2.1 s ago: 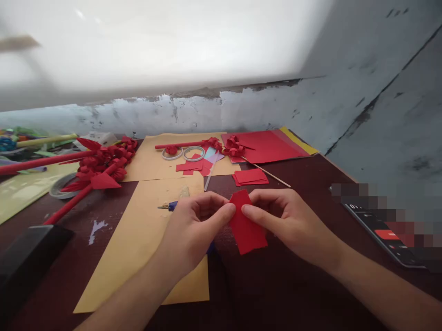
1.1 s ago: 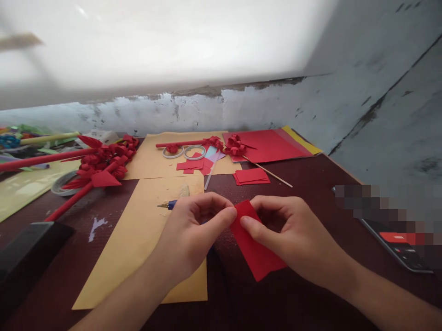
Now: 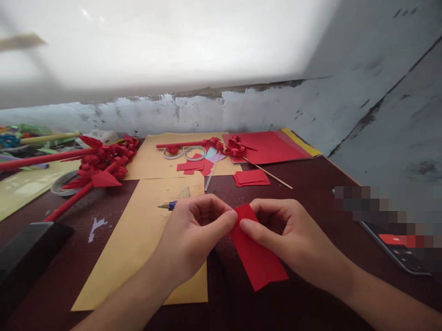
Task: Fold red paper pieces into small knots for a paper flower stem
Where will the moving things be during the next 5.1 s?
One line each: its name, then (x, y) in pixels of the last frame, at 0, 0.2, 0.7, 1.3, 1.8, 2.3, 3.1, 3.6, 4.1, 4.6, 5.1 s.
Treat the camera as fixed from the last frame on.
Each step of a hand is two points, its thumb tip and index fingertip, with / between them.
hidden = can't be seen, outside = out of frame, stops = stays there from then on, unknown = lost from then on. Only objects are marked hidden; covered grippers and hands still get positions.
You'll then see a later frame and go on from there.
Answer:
red paper strip: (257, 248) (259, 251) (262, 254) (261, 245) (259, 245) (252, 241) (248, 241) (251, 244) (251, 244) (252, 239) (251, 237)
left hand: (243, 214)/(236, 223) (240, 217)/(236, 226) (238, 215)/(237, 225) (235, 221)/(234, 232) (237, 216)/(236, 228) (238, 214)/(238, 226) (238, 214)/(241, 225) (237, 212)/(239, 222) (238, 210)/(239, 222) (238, 212)/(240, 224) (239, 213)/(240, 226)
right hand: (232, 230)/(247, 237) (234, 228)/(244, 236) (236, 230)/(246, 239) (238, 222)/(246, 228) (242, 210)/(246, 209) (245, 210)/(243, 216) (245, 219)/(240, 218) (238, 219)/(240, 215) (239, 216)/(239, 215) (240, 219)/(247, 213) (239, 223)/(248, 211)

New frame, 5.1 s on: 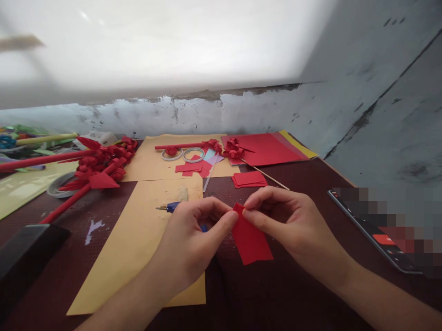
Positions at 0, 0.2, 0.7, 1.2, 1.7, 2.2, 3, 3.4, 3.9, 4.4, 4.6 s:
red paper strip: (249, 236) (249, 236) (246, 235) (245, 243) (243, 247) (246, 234) (246, 235) (250, 239) (256, 247) (261, 249) (260, 249)
right hand: (237, 222)/(246, 211) (238, 221)/(246, 211) (237, 222)/(245, 212) (234, 228)/(240, 214) (231, 222)/(232, 228) (236, 215)/(238, 218) (235, 219)/(233, 210) (236, 221)/(236, 216) (237, 223)/(239, 226) stops

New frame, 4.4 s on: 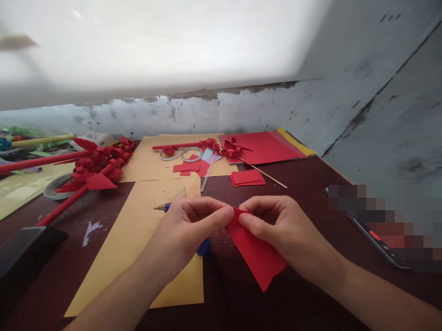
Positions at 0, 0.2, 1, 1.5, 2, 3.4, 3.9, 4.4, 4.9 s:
red paper strip: (256, 248) (255, 248) (252, 252) (247, 247) (244, 247) (244, 236) (245, 239) (251, 238) (241, 229)
left hand: (236, 208)/(237, 218) (235, 208)/(237, 219) (230, 213)/(233, 223) (231, 213)/(234, 223) (227, 214)/(231, 224) (233, 212)/(234, 227) (235, 212)/(228, 229) (233, 215)/(231, 230) (229, 219)/(231, 232)
right hand: (231, 225)/(235, 221) (231, 228)/(235, 222) (231, 225)/(230, 230) (230, 226)/(230, 226) (232, 220)/(234, 229) (234, 213)/(237, 220) (231, 219)/(233, 219) (236, 211)/(234, 219) (237, 210)/(231, 212)

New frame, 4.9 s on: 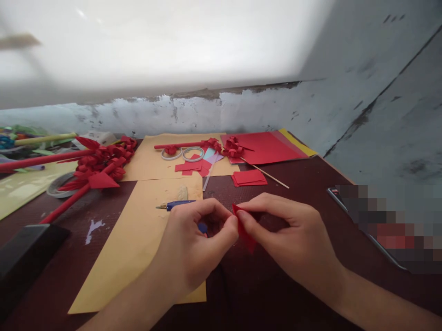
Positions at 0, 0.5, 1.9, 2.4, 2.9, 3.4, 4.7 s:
red paper strip: (244, 229) (246, 224) (245, 208) (246, 208) (252, 211) (261, 220) (258, 217)
left hand: (232, 219)/(234, 232) (232, 207)/(231, 213) (233, 211)/(235, 210) (232, 210)/(236, 213) (224, 213)/(228, 217) (227, 218)/(229, 220) (238, 215)/(238, 219)
right hand: (241, 210)/(235, 212) (239, 215)/(225, 205) (242, 207)/(237, 198) (241, 209)/(237, 197) (241, 208)/(234, 202) (241, 212)/(238, 213) (241, 210)/(239, 211)

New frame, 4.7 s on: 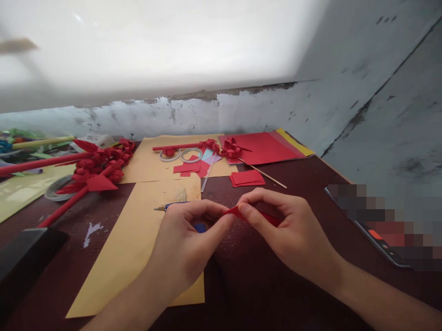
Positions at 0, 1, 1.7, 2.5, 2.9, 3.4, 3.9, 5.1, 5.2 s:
red paper strip: (254, 216) (250, 209) (238, 194) (241, 189) (238, 196) (239, 209) (229, 213) (237, 198) (237, 197)
left hand: (234, 214)/(234, 219) (231, 207)/(231, 218) (231, 203)/(230, 223) (223, 193)/(227, 214) (231, 211)/(231, 214) (232, 218)/(232, 208) (225, 200)/(224, 208) (237, 210)/(234, 229) (237, 211)/(234, 228)
right hand: (237, 210)/(236, 211) (236, 206)/(234, 199) (248, 193)/(252, 178) (257, 181)/(259, 171) (248, 186)/(246, 175) (233, 214)/(230, 194) (227, 229)/(225, 201) (230, 228)/(223, 190) (230, 227)/(224, 192)

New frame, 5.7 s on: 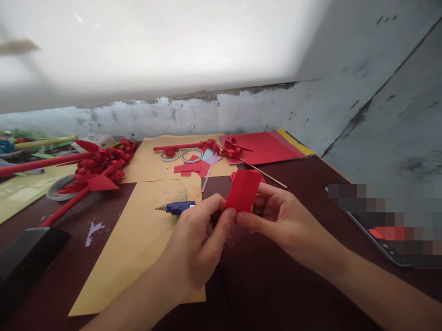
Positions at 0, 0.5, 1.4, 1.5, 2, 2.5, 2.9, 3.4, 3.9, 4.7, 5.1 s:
red paper strip: (242, 193) (242, 188) (244, 215) (244, 214) (253, 227) (251, 226) (251, 228) (254, 234) (254, 232) (253, 233) (250, 233)
left hand: (233, 207)/(230, 228) (232, 210)/(234, 222) (232, 203)/(233, 213) (233, 206)/(234, 215) (239, 214)/(236, 229) (231, 204)/(236, 213) (231, 205)/(233, 218) (228, 211)/(230, 219) (231, 207)/(234, 215) (224, 212)/(229, 218) (229, 203)/(236, 217)
right hand: (233, 222)/(226, 187) (234, 217)/(227, 189) (234, 217)/(240, 215) (234, 216)/(240, 214) (234, 214)/(235, 218) (234, 217)/(226, 208) (233, 218)/(226, 212) (233, 222)/(234, 227) (235, 223)/(237, 227) (232, 226)/(232, 224) (234, 229)/(234, 230)

